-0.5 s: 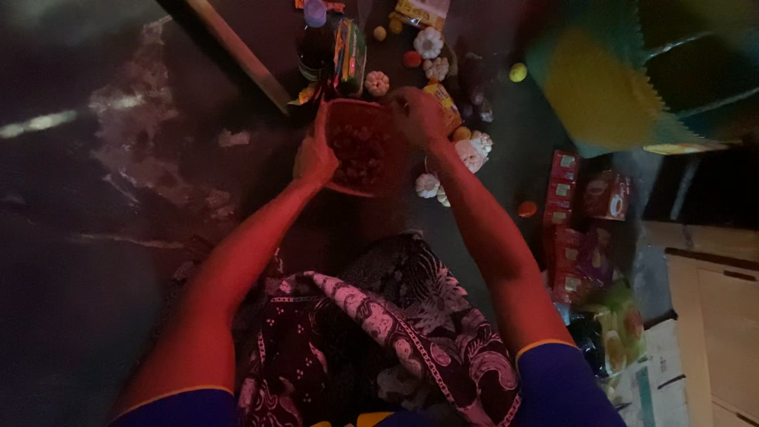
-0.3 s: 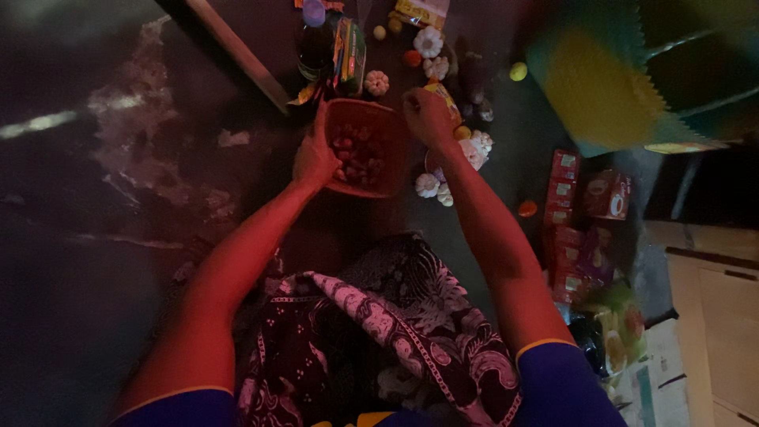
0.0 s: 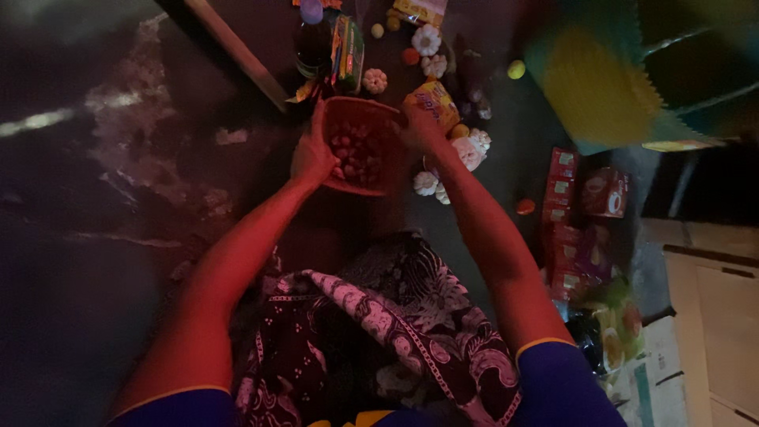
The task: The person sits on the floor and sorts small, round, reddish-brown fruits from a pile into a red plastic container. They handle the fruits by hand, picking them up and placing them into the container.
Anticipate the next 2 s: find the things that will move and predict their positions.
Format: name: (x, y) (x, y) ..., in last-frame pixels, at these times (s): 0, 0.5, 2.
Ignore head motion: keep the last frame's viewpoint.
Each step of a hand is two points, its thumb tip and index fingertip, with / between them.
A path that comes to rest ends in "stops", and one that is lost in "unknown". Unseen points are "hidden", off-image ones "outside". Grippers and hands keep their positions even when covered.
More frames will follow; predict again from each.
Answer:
red plastic container of small fruits: (362, 146) (357, 145) (421, 124)
left hand: (335, 155)/(317, 99) (322, 149)/(305, 103) (374, 120)/(369, 85)
right hand: (392, 125)/(399, 110) (391, 139)/(404, 130) (456, 127)/(477, 110)

